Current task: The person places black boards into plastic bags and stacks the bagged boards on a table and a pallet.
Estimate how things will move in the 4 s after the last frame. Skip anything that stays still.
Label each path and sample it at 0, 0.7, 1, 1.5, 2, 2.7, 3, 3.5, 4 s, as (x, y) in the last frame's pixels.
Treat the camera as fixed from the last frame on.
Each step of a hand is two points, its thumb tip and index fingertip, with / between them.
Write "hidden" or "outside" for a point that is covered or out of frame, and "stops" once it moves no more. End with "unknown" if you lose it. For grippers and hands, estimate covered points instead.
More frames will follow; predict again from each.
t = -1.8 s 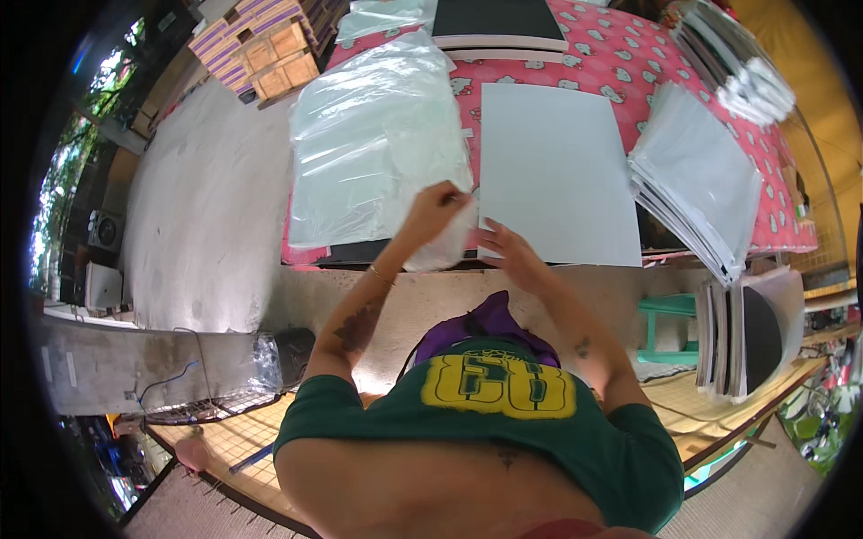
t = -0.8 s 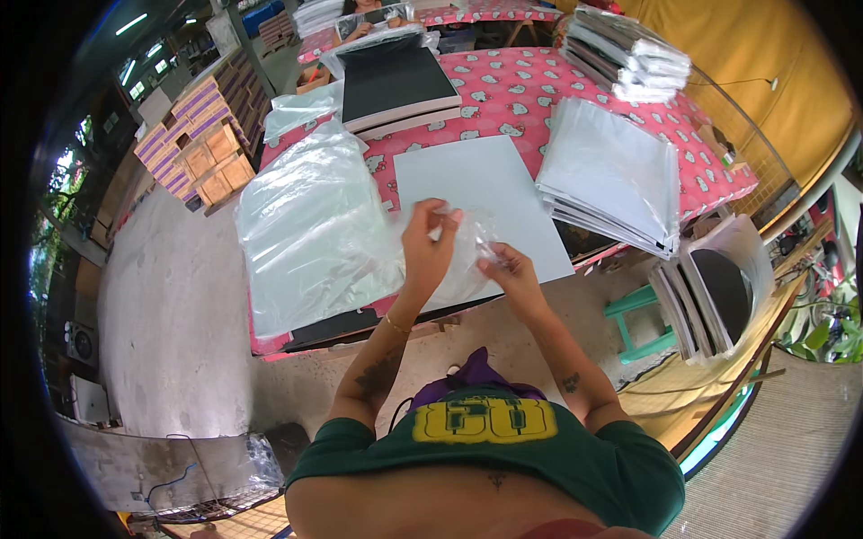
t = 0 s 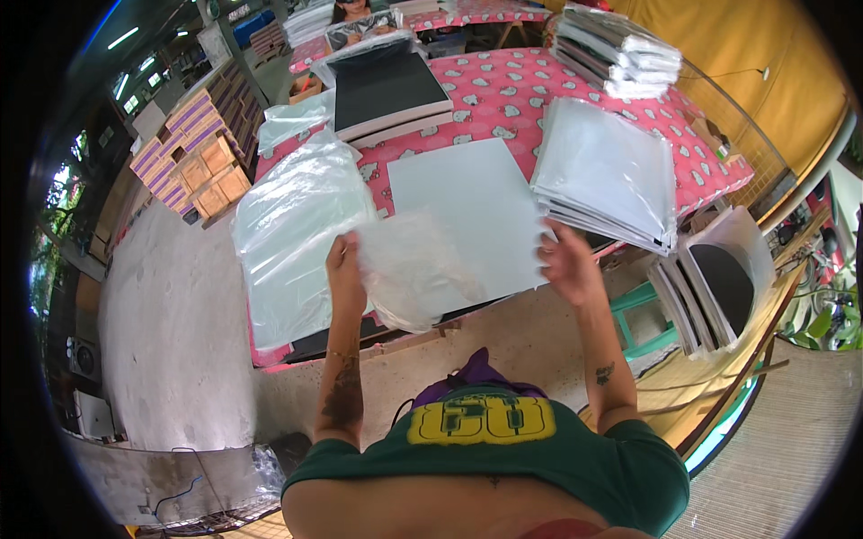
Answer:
clear plastic bag: (411, 269) (472, 297) (502, 231) (477, 285) (560, 310) (534, 330) (511, 336) (502, 305) (513, 153)
black board with white back: (465, 222) (465, 222) (465, 222) (465, 222) (465, 222) (465, 222) (465, 222) (465, 222) (500, 157)
left hand: (368, 235)/(377, 238) (479, 261)/(491, 212) (399, 230)/(408, 209) (402, 304)/(395, 289) (467, 337)/(459, 325) (423, 372)/(436, 358) (432, 354)/(433, 331) (417, 324)/(412, 306) (321, 160)/(337, 133)
right hand: (553, 240)/(538, 229) (520, 283)/(514, 274) (598, 236)/(605, 211) (634, 260)/(619, 262) (643, 234)/(622, 243) (617, 283)/(606, 284) (586, 298)/(583, 289) (572, 267)/(574, 262) (647, 150)/(625, 124)

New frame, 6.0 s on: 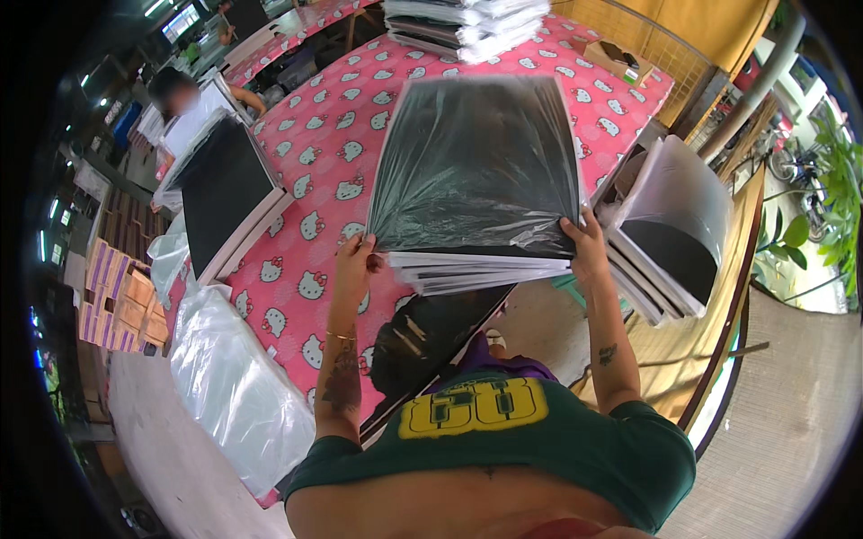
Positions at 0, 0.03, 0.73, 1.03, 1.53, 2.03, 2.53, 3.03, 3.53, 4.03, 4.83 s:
clear plastic bag: (475, 168) (479, 173) (474, 190) (476, 189) (481, 211) (426, 139) (416, 153) (416, 157) (408, 162) (398, 172) (421, 137)
black board with white back: (475, 168) (479, 173) (469, 198) (471, 198) (476, 219) (420, 141) (418, 149) (425, 150) (417, 153) (408, 160) (414, 135)
stack of bagged boards: (479, 269) (479, 269) (479, 269) (495, 158) (500, 184) (443, 132) (384, 195) (387, 164) (371, 199) (376, 190) (470, 149)
left hand: (371, 238)/(375, 236) (374, 237)/(379, 234) (392, 177)/(386, 180) (404, 180)/(407, 167) (408, 214)/(405, 212) (302, 193)/(281, 174) (298, 196)/(288, 171) (199, 121)/(210, 105) (276, 37)/(274, 45) (169, 70)/(204, 42) (277, 181)/(253, 155)
right hand: (564, 221)/(567, 205) (564, 220)/(568, 205) (547, 147)/(546, 151) (546, 160)/(547, 169) (546, 175)/(548, 170) (566, 97)/(568, 76) (573, 122)/(564, 103) (464, 41)/outside (473, 29)/outside outside (588, 83)/(553, 84)

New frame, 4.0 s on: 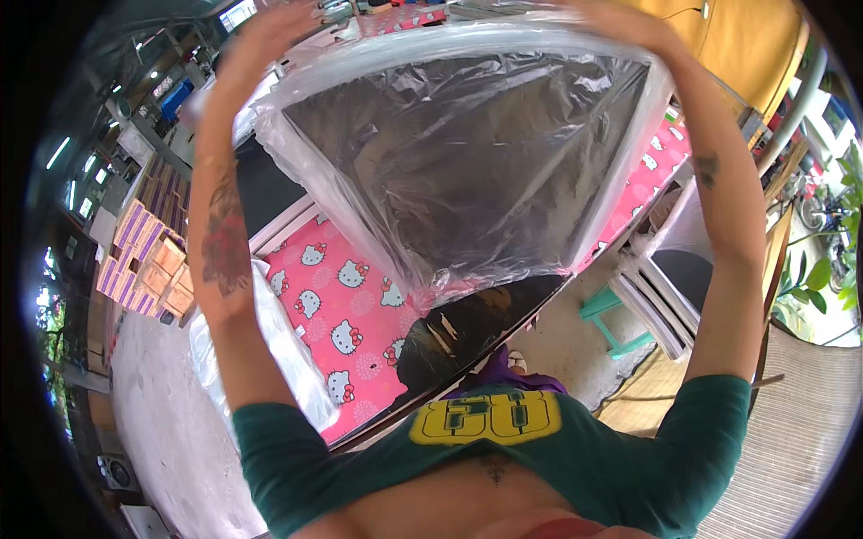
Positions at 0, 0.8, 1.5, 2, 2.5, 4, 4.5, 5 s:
clear plastic bag: (472, 162) (528, 127) (553, 145) (672, 148) (772, 202) (749, 262) (751, 254) (741, 243)
black board with white back: (472, 162) (528, 127) (553, 145) (672, 148) (772, 202) (749, 262) (751, 254) (741, 243)
stack of bagged boards: (469, 158) (538, 122) (540, 141) (692, 157) (776, 204) (741, 266) (742, 257) (732, 251)
left hand: (277, 26)/(306, 13) (360, 149)/(338, 124) (394, 213)/(391, 214) (542, 61)/(523, 69) (744, 124)/(732, 120) (737, 226)/(726, 217) (681, 206)/(675, 179) (670, 214)/(656, 214)
right hand: outside (642, 109)/(612, 108) (608, 190)/(612, 166) (688, 179)/(680, 180) (749, 253)/(739, 256) (711, 287)/(692, 312) (706, 287)/(694, 313) (704, 294)/(695, 308)

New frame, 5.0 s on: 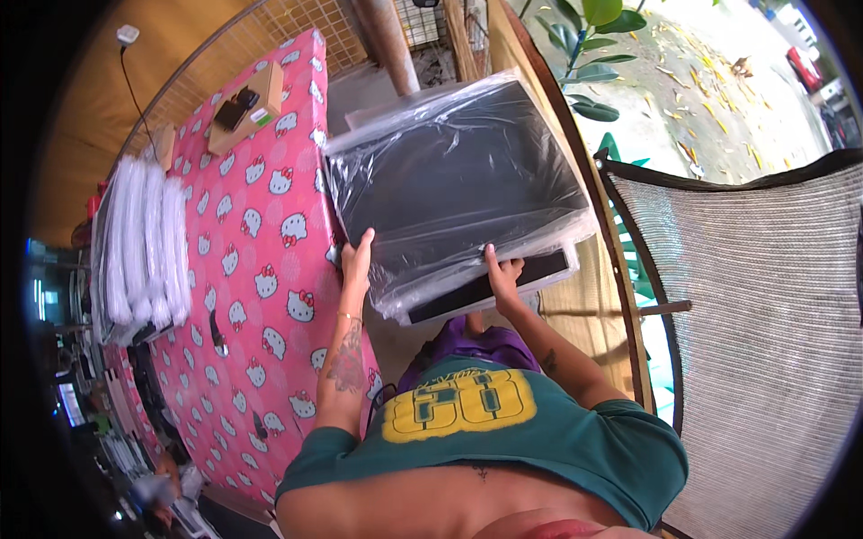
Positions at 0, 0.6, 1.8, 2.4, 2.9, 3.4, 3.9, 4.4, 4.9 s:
clear plastic bag: (456, 189) (446, 190) (420, 205) (404, 372) hidden hidden hidden hidden hidden
black board with white back: (456, 189) (446, 190) (420, 205) (404, 372) hidden hidden hidden hidden hidden
stack of bagged boards: (458, 195) (447, 196) (425, 210) (410, 379) hidden hidden hidden hidden hidden
left hand: (368, 233)/(363, 238) (360, 217)/(338, 224) (355, 273)/(344, 270) (411, 501)/(402, 499) outside outside outside outside outside
right hand: (488, 248)/(499, 248) (469, 290)/(487, 258) (552, 168)/(570, 167) (393, 474)/(382, 473) outside outside outside outside outside

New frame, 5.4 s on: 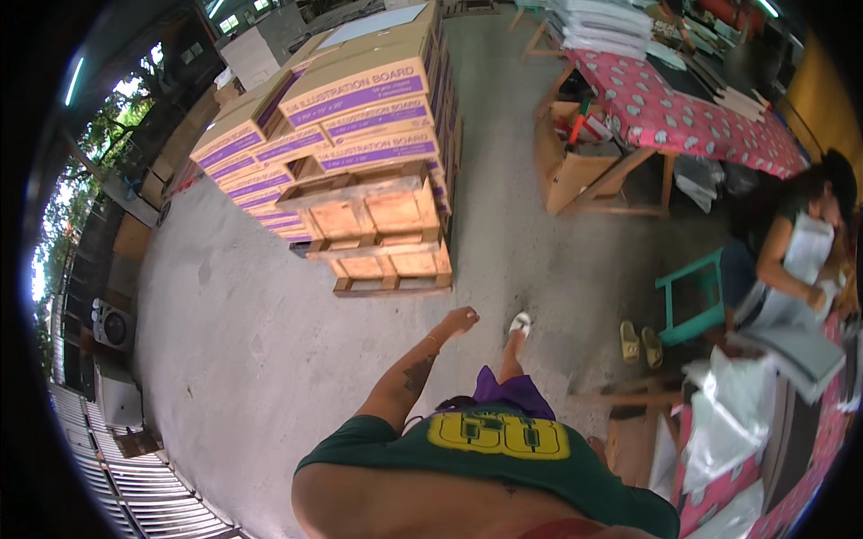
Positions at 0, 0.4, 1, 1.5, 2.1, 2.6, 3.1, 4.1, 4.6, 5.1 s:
left hand: (479, 316)/(475, 314) (456, 250)/(452, 254) (516, 82)/(514, 87) (471, 65)/(470, 68) (475, 24)/(473, 28) (444, 21)/(442, 23) outside outside (466, 2)/(460, 5) (467, 7)/(466, 12)
right hand: (589, 436)/(586, 437) (567, 192)/(564, 199) (548, 99)/(546, 104) (495, 20)/(492, 25) (528, 38)/(528, 41) outside outside/(496, 1) outside (487, 1)/(490, 5) (487, 7)/(492, 10)

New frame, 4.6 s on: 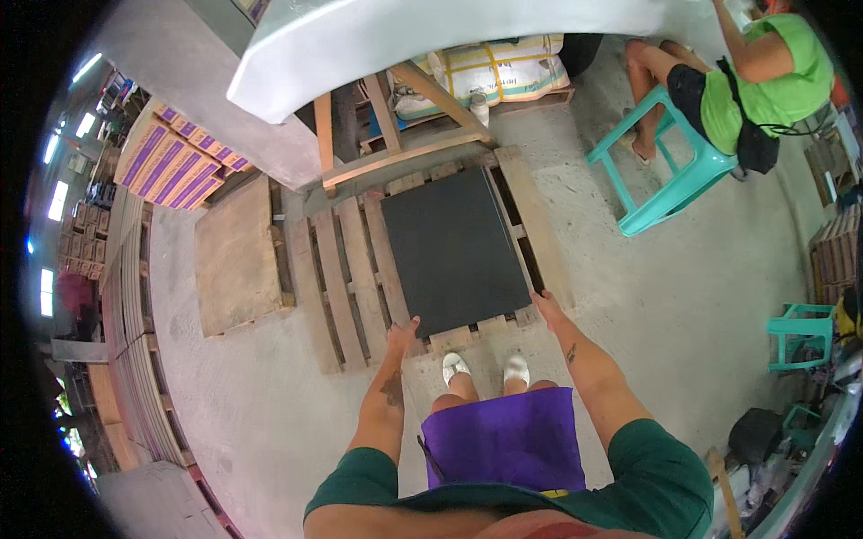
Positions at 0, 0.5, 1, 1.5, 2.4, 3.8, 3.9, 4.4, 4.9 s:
stack of black boards: (454, 252) (466, 248) (464, 248) (461, 292) (783, 51) hidden hidden hidden hidden
left hand: (418, 317)/(393, 323) (424, 299)/(425, 308) (425, 292)/(427, 304) (400, 278)/(364, 286) unknown
right hand: (530, 290)/(542, 288) (523, 285)/(540, 289) (522, 270)/(527, 286) (491, 382)/(496, 370) (775, 238)/(702, 203) outside outside unknown

